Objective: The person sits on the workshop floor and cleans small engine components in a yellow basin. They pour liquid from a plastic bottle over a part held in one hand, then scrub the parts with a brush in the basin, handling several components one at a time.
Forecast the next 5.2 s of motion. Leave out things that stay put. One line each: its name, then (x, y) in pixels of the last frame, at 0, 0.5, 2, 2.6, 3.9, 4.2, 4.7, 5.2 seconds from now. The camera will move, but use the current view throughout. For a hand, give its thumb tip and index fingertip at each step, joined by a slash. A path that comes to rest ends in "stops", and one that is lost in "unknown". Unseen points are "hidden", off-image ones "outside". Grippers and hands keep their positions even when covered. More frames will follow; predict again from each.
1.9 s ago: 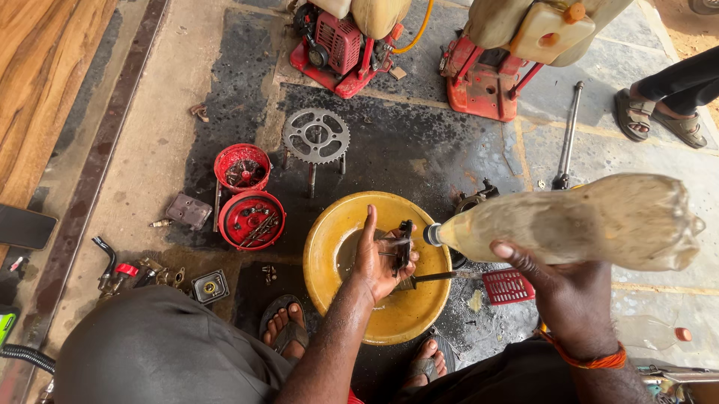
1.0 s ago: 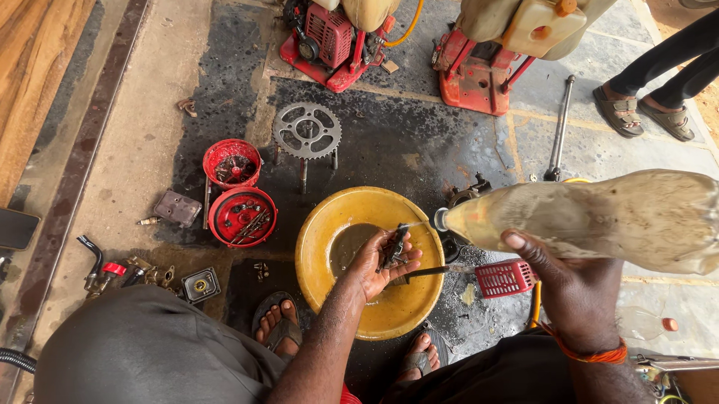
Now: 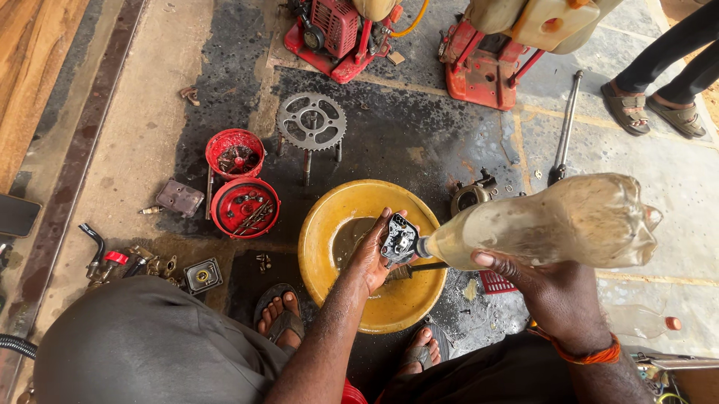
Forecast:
clear plastic bottle with blue cap: (545, 226) (558, 231) (602, 242) (608, 239) (592, 250) (609, 249) (607, 248) (614, 239)
black square engine cover: (399, 239) (399, 243) (401, 240) (419, 249) (410, 242) (412, 240) (420, 240) (413, 244)
left hand: (384, 212)/(404, 213) (386, 218)/(403, 232) (404, 233)/(403, 233) (424, 248)/(430, 231) (405, 231)/(419, 241) (405, 231)/(423, 237) (409, 228)/(428, 237) (405, 235)/(418, 246)
right hand: (484, 258)/(504, 218) (491, 255)/(509, 216) (518, 255)/(551, 212) (527, 251)/(554, 214) (516, 276)/(547, 227) (538, 265)/(580, 222) (542, 263)/(576, 226) (594, 247)/(644, 211)

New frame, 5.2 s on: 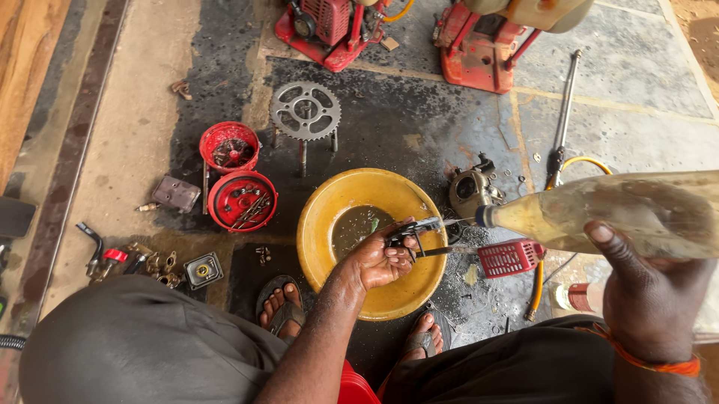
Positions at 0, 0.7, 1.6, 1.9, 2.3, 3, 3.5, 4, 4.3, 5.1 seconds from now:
clear plastic bottle with blue cap: (612, 213) (650, 213) (544, 315) (557, 314) (549, 314) (532, 313) stops
black square engine cover: (412, 231) (410, 228) (348, 227) (361, 230) (360, 231) (360, 187) (343, 231) (339, 233) (401, 180) (350, 250)
left hand: (404, 222)/(418, 233) (400, 224)/(403, 225) (355, 233)/(351, 218) (359, 234)/(357, 225) (358, 221)/(360, 217) (373, 196)/(371, 189) (354, 235)/(346, 225) (346, 230)/(346, 209) (388, 194)/(398, 182) (372, 245)/(363, 228)
right hand: (593, 224)/(643, 186) (685, 202)/(625, 198) (564, 286)/(513, 282) (557, 293)/(514, 288) (581, 305)/(539, 299) (686, 290)/(640, 273) (588, 252)/(558, 243) (589, 261)/(558, 246) (579, 270)/(548, 253) (559, 278)/(546, 250)

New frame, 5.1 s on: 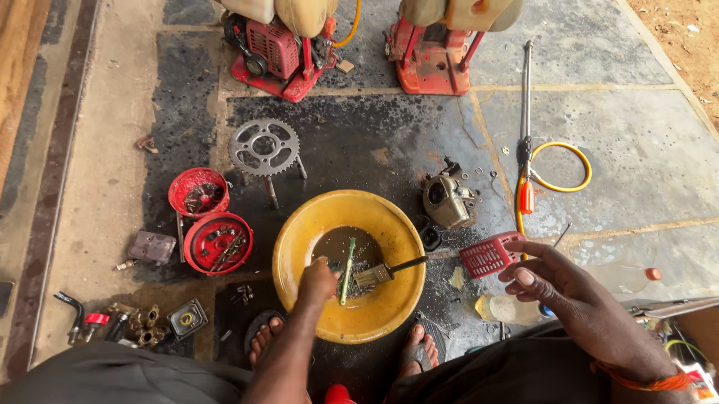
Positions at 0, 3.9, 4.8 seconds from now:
left hand: (354, 265)/(343, 249) (204, 175)/(186, 145) (319, 244)/(297, 219)
right hand: (523, 272)/(512, 245) outside (418, 249)/(423, 222)

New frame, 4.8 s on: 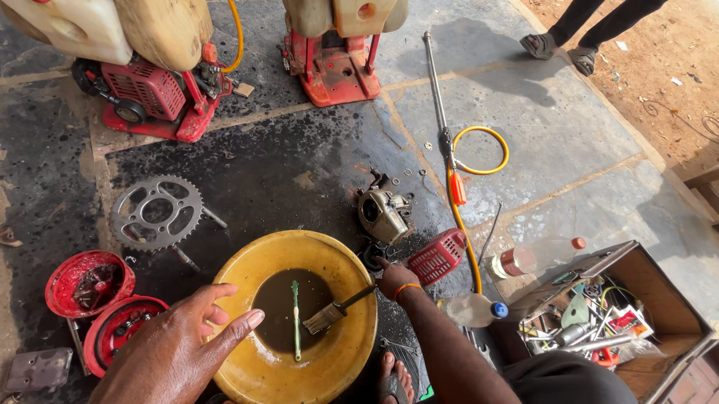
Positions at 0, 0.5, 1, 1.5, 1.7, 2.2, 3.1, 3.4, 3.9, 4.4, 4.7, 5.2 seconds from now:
clear plastic bottle with blue cap: (470, 311) (470, 311) (470, 311) (470, 311) (470, 311) (470, 311) (466, 311) (486, 287) (499, 187) (409, 252) (412, 254) (426, 245)
black rubber gasket ring: (374, 257) (383, 283) (393, 252) (318, 279) (323, 271) (299, 286) (262, 308) (287, 301) (303, 286) (308, 291) stops
left hand: (251, 323)/(221, 294) (247, 292)/(220, 272) (272, 279)/(245, 255) (311, 247)/(321, 253) (308, 254)/(319, 246) (271, 276)/(282, 281) (266, 303)/(270, 283) (283, 281)/(293, 271) (300, 262)/(311, 250) (302, 255)/(314, 249) (282, 257)/(308, 260) (312, 276)/(318, 262)
right hand: (369, 277)/(368, 245) (371, 282)/(374, 288) (394, 245)/(386, 249) (319, 275)/(330, 273) (332, 275)/(344, 268) (534, 230)/(516, 231) (482, 289)/(432, 298) (512, 259)/(470, 258) (450, 225)/(458, 176) (370, 288)/(379, 266) (376, 288)/(382, 253) (389, 279)/(398, 243)

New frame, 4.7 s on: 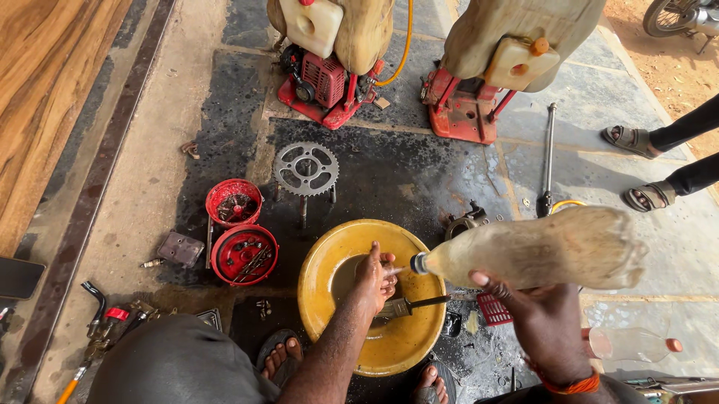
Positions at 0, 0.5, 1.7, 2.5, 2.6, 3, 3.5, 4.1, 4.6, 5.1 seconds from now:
clear plastic bottle with blue cap: (534, 251) (547, 250) (545, 257) (528, 247) (526, 240) (562, 265) (583, 369) (537, 377) (545, 377) (545, 377)
black rubber gasket ring: (388, 273) (393, 271) (396, 280) (385, 258) (383, 256) (378, 246) (365, 250) (350, 254) hidden hidden
left hand: (381, 235)/(399, 247) (400, 261)/(408, 251) (405, 257)/(416, 255) (382, 248)/(387, 273) (382, 251)/(388, 271) (388, 247)/(390, 239) (374, 242)/(370, 258) (365, 250)/(364, 258) (366, 229)/(368, 248) (361, 233)/(359, 241)
right hand: (478, 276)/(488, 253) (489, 275)/(503, 252) (479, 283)/(490, 265) (472, 273)/(489, 245) (490, 252)/(487, 243) (578, 244)/(535, 260) (553, 353)/(560, 361) (519, 377)/(523, 374) (566, 318)/(564, 298) (494, 325)/(493, 279)

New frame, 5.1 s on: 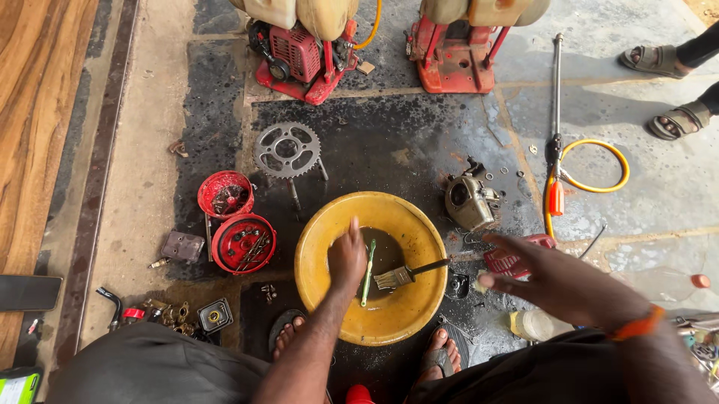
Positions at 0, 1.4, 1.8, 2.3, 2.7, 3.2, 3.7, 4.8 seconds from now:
black rubber gasket ring: hidden hidden (384, 218) (385, 242) (397, 223) (373, 223) (374, 187) outside
left hand: (346, 208)/(349, 215) (379, 245)/(386, 241) (379, 218)/(393, 200) (384, 227)/(389, 208) (386, 216)/(402, 211) (382, 230)/(391, 227) (374, 177)/(380, 163) outside
right hand: (486, 281)/(486, 235) (498, 272)/(495, 226) (494, 273)/(486, 225) (500, 281)/(498, 231) (502, 280)/(497, 230) (501, 278)/(497, 230) (504, 274)/(494, 226) unknown

